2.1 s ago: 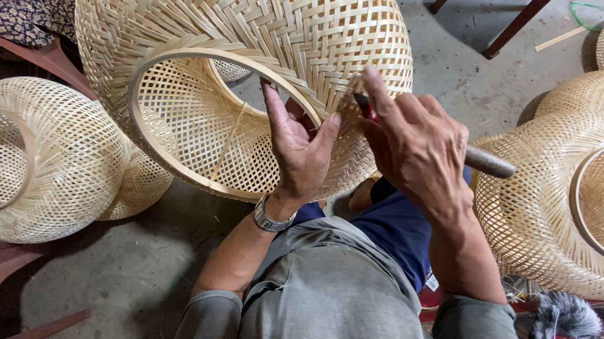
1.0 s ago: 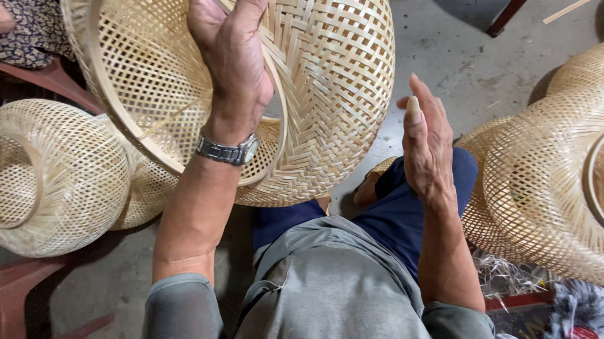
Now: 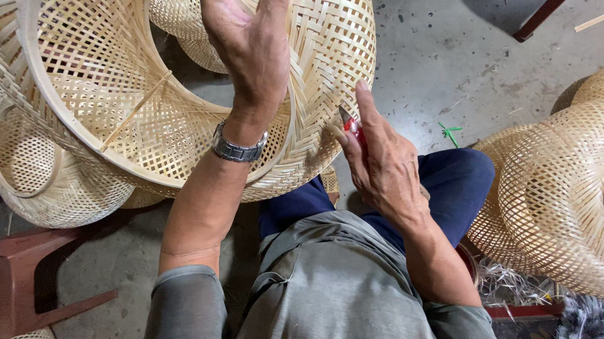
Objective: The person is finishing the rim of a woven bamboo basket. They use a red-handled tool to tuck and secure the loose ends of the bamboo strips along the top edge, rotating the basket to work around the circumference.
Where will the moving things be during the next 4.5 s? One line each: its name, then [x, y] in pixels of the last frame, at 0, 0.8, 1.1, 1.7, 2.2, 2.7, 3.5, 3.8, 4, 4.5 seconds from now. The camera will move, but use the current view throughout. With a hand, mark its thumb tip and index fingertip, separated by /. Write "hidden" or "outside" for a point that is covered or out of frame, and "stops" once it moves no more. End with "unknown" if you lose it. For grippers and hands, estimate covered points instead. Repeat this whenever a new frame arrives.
large woven bamboo basket: [184, 75] [224, 83] [200, 79] [225, 78] [248, 76] [234, 69] [212, 71] [200, 73] [190, 76] [189, 78]
red-handled knife: [373, 151] [390, 169] [386, 165] [400, 133] [401, 149] [401, 153] [393, 138] [389, 131] [387, 127] [386, 126]
left hand: outside outside outside [263, 45]/[287, 64] outside outside [297, 45]/[253, 2] [293, 50]/[246, 20] [295, 54]/[248, 28] [295, 61]/[230, 34]
right hand: [341, 134]/[365, 82] [339, 151]/[344, 100] [359, 149]/[363, 106] [354, 138]/[407, 52] [354, 137]/[431, 66] [383, 124]/[412, 84] [389, 103]/[395, 72] [359, 107]/[375, 64] [343, 103]/[374, 49] [342, 101]/[369, 61]

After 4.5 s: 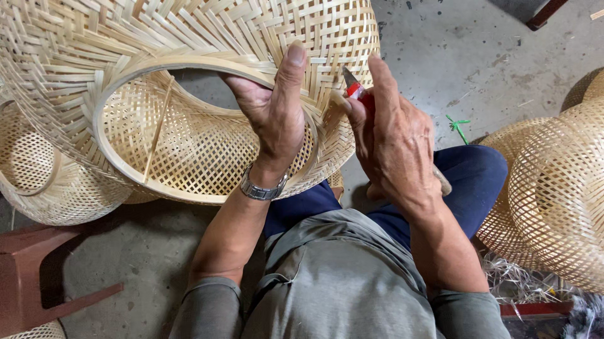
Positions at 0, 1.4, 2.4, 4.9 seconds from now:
large woven bamboo basket: [187, 80] [200, 78] [206, 77] hidden
red-handled knife: [391, 130] [387, 148] [386, 166] [428, 151]
left hand: [296, 61]/[228, 33] [295, 78]/[240, 46] [252, 19]/outside unknown
right hand: [345, 103]/[374, 62] [327, 113]/[328, 72] [360, 130]/[358, 111] [387, 122]/[419, 85]

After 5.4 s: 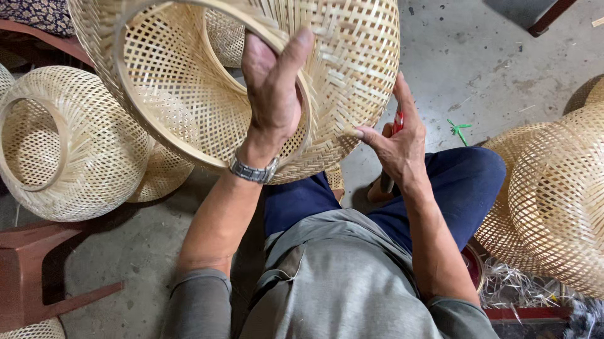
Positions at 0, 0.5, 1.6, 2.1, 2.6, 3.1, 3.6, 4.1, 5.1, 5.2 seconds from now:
large woven bamboo basket: [234, 66] [238, 68] [274, 73] [286, 74] [313, 81] [314, 83] [312, 85] [301, 86] [263, 76] [256, 76]
red-handled knife: [394, 146] [433, 117] [438, 136] [447, 128] [439, 132] [436, 139] [434, 142] [430, 148] [413, 165] [409, 162]
left hand: [305, 40]/[292, 29] [330, 87]/[310, 61] [337, 58]/[328, 21] [339, 60]/[332, 26] [345, 89]/[336, 24] [345, 108]/[339, 46] [342, 115]/[337, 55] [354, 115]/[349, 68] [355, 119]/[338, 79] [355, 119]/[337, 81]
right hand: [349, 129]/[399, 66] [391, 108]/[440, 52] [349, 151]/[353, 94] [352, 150]/[350, 90] [364, 151]/[357, 101] [368, 153]/[357, 106] [353, 163]/[358, 111] [357, 165]/[366, 120] [389, 145]/[393, 134] [383, 146]/[387, 142]

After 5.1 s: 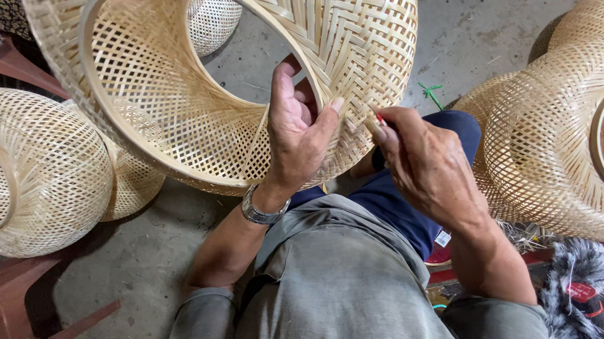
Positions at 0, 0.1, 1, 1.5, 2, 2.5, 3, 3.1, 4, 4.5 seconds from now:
large woven bamboo basket: [225, 66] [217, 67] [218, 69] [239, 70] [252, 71] [256, 71] [259, 74] [260, 73] [266, 73] [269, 68]
red-handled knife: [406, 146] [401, 143] [405, 138] [406, 136] [437, 122] [434, 96] [434, 97] [434, 96] [435, 127] [440, 136]
left hand: [336, 102]/[312, 59] [336, 102]/[311, 61] [349, 106]/[327, 76] [344, 102]/[327, 72] [341, 95]/[326, 49] [341, 100]/[330, 51] [342, 100]/[332, 52] [342, 99]/[331, 53] [330, 96]/[318, 52] [313, 85]/[317, 59]
right hand: [378, 128]/[381, 113] [372, 129]/[375, 123] [365, 122]/[379, 125] [367, 117]/[372, 130] [372, 131]/[374, 87] [357, 125]/[347, 85] [357, 122]/[345, 88] [357, 123]/[345, 90] [379, 114]/[444, 40] [383, 141]/[452, 50]

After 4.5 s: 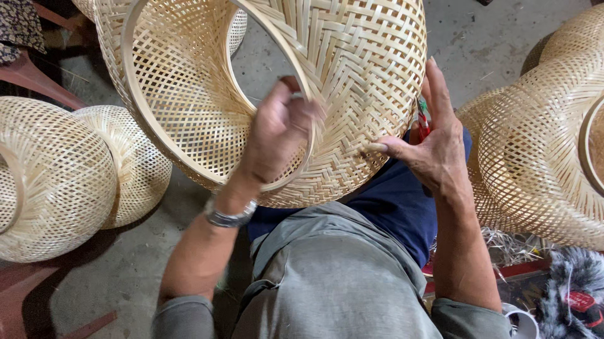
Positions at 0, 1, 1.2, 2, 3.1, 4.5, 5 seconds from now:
large woven bamboo basket: [262, 80] [227, 32] [200, 37] [169, 58] [231, 29] [279, 47] [263, 53]
red-handled knife: [426, 141] [393, 152] [370, 178] [378, 43] [369, 152] [437, 90] [418, 100]
left hand: [302, 95]/[306, 71] outside outside [282, 89]/[287, 86] [266, 2]/[272, 11] [258, 61]/[266, 36] [252, 74]/[257, 47]
right hand: [372, 147]/[433, 61] [370, 107]/[379, 75] [366, 132]/[349, 131] [319, 77]/outside [342, 135]/[382, 80] [379, 87]/[386, 14] [384, 65]/[377, 27]

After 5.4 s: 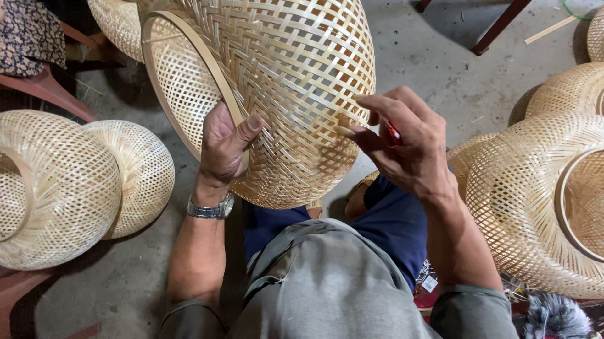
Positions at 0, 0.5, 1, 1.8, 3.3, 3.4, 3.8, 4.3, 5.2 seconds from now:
large woven bamboo basket: [260, 89] [254, 99] [254, 105] [266, 106] [256, 79] [251, 73] [238, 62] [226, 61] [263, 72]
red-handled knife: [408, 147] [379, 163] [393, 157] [382, 135] [372, 196] [369, 197] [369, 172] [368, 161] [399, 160]
left hand: [256, 119]/[262, 92] [249, 136]/[253, 100] [241, 150]/[241, 111] [229, 147]/[236, 112] [188, 116]/[213, 121] [187, 116]/[211, 119] [192, 122]/[213, 119] [195, 130]/[212, 131] [216, 119]/[228, 123]
right hand: [349, 133]/[360, 99] [327, 146]/[327, 110] [335, 144]/[339, 114] [340, 150]/[309, 121] [387, 148]/[359, 150] [381, 152]/[358, 150] [347, 152]/[360, 105] [324, 141]/[342, 83] [348, 138]/[347, 111]

